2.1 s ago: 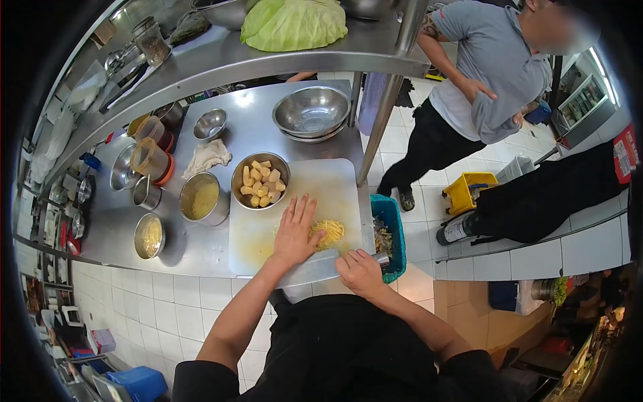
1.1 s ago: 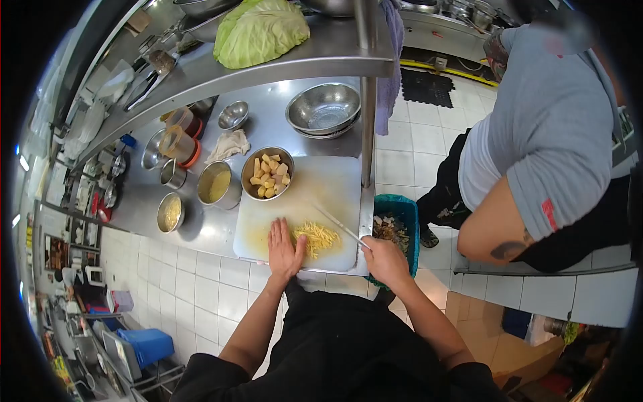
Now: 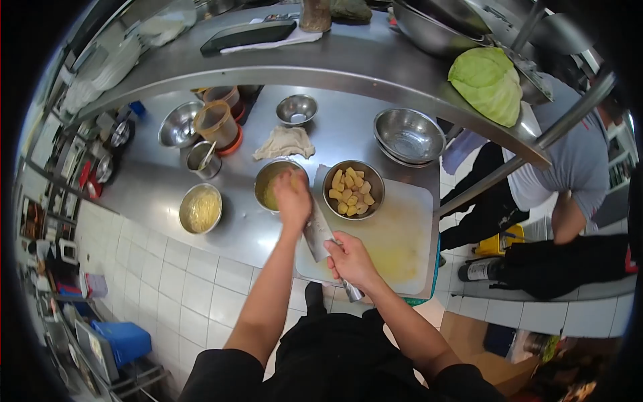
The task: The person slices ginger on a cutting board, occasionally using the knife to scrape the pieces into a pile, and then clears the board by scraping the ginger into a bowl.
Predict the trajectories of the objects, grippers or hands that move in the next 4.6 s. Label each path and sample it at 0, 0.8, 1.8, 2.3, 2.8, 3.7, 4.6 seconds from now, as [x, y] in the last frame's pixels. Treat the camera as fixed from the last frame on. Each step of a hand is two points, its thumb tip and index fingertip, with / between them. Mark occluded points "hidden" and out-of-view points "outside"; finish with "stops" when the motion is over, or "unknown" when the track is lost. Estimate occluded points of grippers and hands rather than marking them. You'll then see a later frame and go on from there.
steel cleaver: [318, 234] [409, 259] hidden hidden hidden [395, 252] [394, 251]
left hand: [302, 174]/[291, 169] [296, 186]/[294, 185] unknown
right hand: [325, 244]/[325, 247] [416, 286]/[417, 285] unknown

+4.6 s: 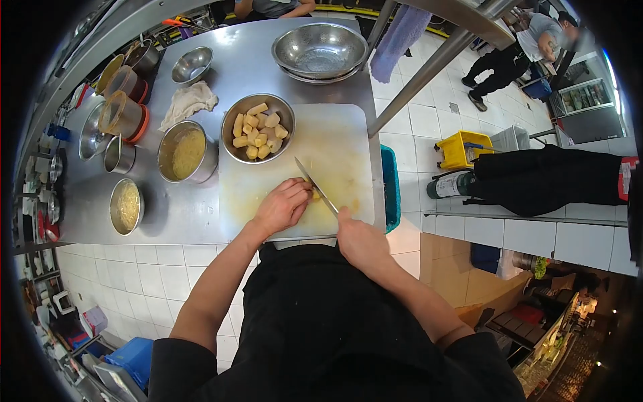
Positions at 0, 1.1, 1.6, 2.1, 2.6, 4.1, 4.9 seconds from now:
peeled ginger piece, cut into slices: [314, 194] [315, 189] [317, 187] [327, 187] stops
right hand: [348, 230]/[348, 224] [336, 220]/[340, 215] [342, 224]/[346, 218] [345, 216]/[351, 211] [339, 227]/[344, 219] stops

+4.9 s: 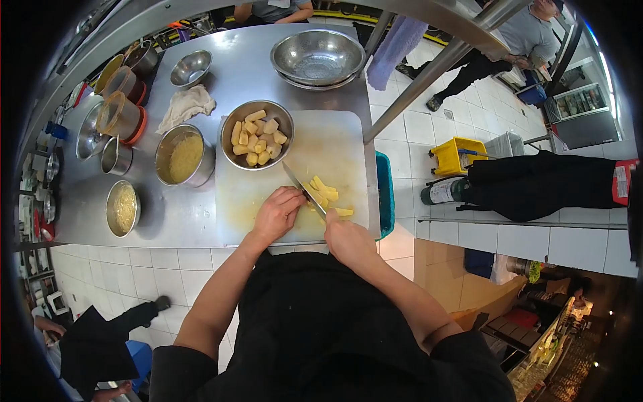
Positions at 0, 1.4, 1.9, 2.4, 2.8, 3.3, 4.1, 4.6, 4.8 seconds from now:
steel cleaver: [306, 192] [307, 192] [313, 200] [315, 191] [334, 183] [340, 184] [338, 216] [380, 228] [382, 236]
peeled ginger piece, cut into slices: [320, 193] [322, 193] [322, 192] [324, 192] [323, 198] [328, 194] [333, 186] [335, 190] [330, 188]
left hand: [298, 207]/[305, 200] [298, 205]/[304, 199] [296, 206]/[303, 200] [298, 206]/[304, 199] [306, 201]/[309, 195] [316, 202]/[317, 193] [333, 226]/[332, 196] [326, 199]/[326, 191] [335, 225]/[337, 213]
right hand: [336, 231]/[337, 223] [331, 226]/[337, 220] [343, 236]/[346, 229] [335, 225]/[343, 221] [355, 222]/[363, 219] [363, 227]/[372, 217] [360, 237]/[361, 235] [394, 263]/[394, 260] [396, 260]/[393, 263]

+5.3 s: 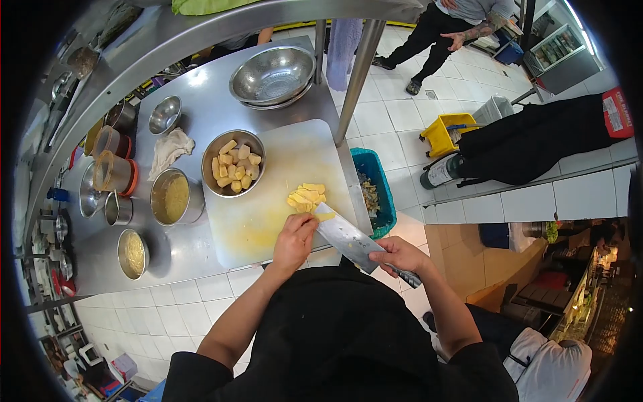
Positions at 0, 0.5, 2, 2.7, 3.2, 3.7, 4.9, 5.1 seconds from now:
steel cleaver: [348, 238] [355, 230] [350, 226] [356, 208] [314, 219] [309, 225] [289, 222] [288, 223]
peeled ginger chunk: hidden hidden hidden hidden hidden [268, 213] [282, 227] [283, 227]
left hand: [314, 230]/[317, 221] [297, 204]/[303, 197] [306, 193]/[310, 188] [246, 179]/[251, 167] [252, 175]/[248, 165] [264, 219]/[270, 203] [278, 228]/[279, 223] [278, 229]/[279, 223]
right hand: [370, 257]/[365, 259] [374, 252]/[368, 255] [370, 246]/[365, 250] [388, 232]/[392, 232] [347, 244]/[356, 242] [335, 252]/[340, 249] [325, 257]/[326, 249] [325, 257]/[327, 249]

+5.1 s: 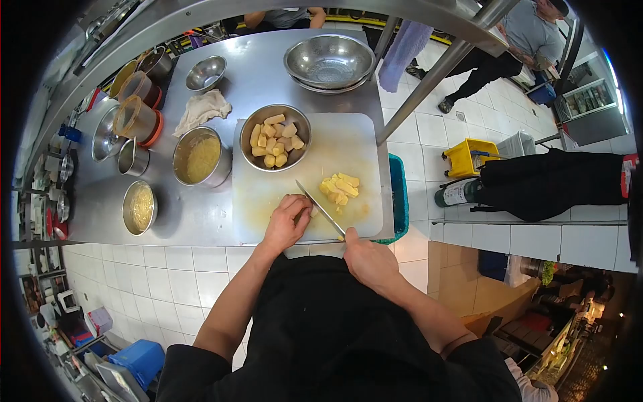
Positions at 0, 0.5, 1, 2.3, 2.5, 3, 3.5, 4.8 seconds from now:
steel cleaver: [321, 208] [319, 205] [318, 204] [313, 205] [313, 202] [323, 194] [323, 192] [312, 206]
left hand: [308, 212]/[311, 206] [308, 212]/[310, 207] [308, 212]/[310, 207] [306, 213]/[309, 208] [306, 214]/[308, 209] [309, 213]/[309, 209] [320, 207]/[318, 204] [304, 215]/[308, 209]
right hand: [351, 250]/[354, 243] [350, 246]/[352, 238] [345, 241]/[350, 235] [342, 243]/[348, 236] [341, 240]/[347, 233] [350, 229]/[356, 223] [350, 223]/[355, 218] [341, 246]/[347, 238]

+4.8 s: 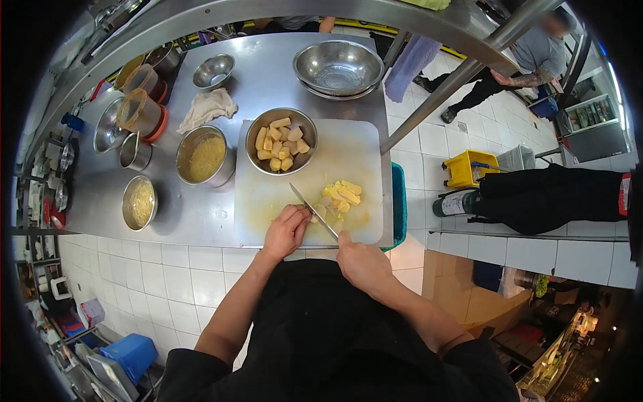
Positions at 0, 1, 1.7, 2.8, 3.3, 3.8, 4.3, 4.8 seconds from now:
steel cleaver: [315, 212] [312, 208] [318, 216] [313, 215] [318, 218] [321, 206] [349, 203] [344, 209]
peeled ginger chunk: [310, 218] [310, 218] [308, 218] [307, 219] [307, 219] [309, 217] [325, 209] hidden
left hand: [306, 221]/[310, 214] [304, 223]/[309, 217] [303, 221]/[308, 216] [302, 223]/[308, 215] [301, 223]/[307, 215] [306, 222]/[308, 214] [323, 216]/[324, 205] [335, 235]/[336, 216]
right hand: [342, 253]/[348, 246] [337, 242]/[344, 236] [346, 255]/[352, 248] [341, 248]/[344, 243] [347, 251]/[350, 245] [350, 242]/[357, 235] [378, 245]/[386, 232] [368, 249]/[377, 234]

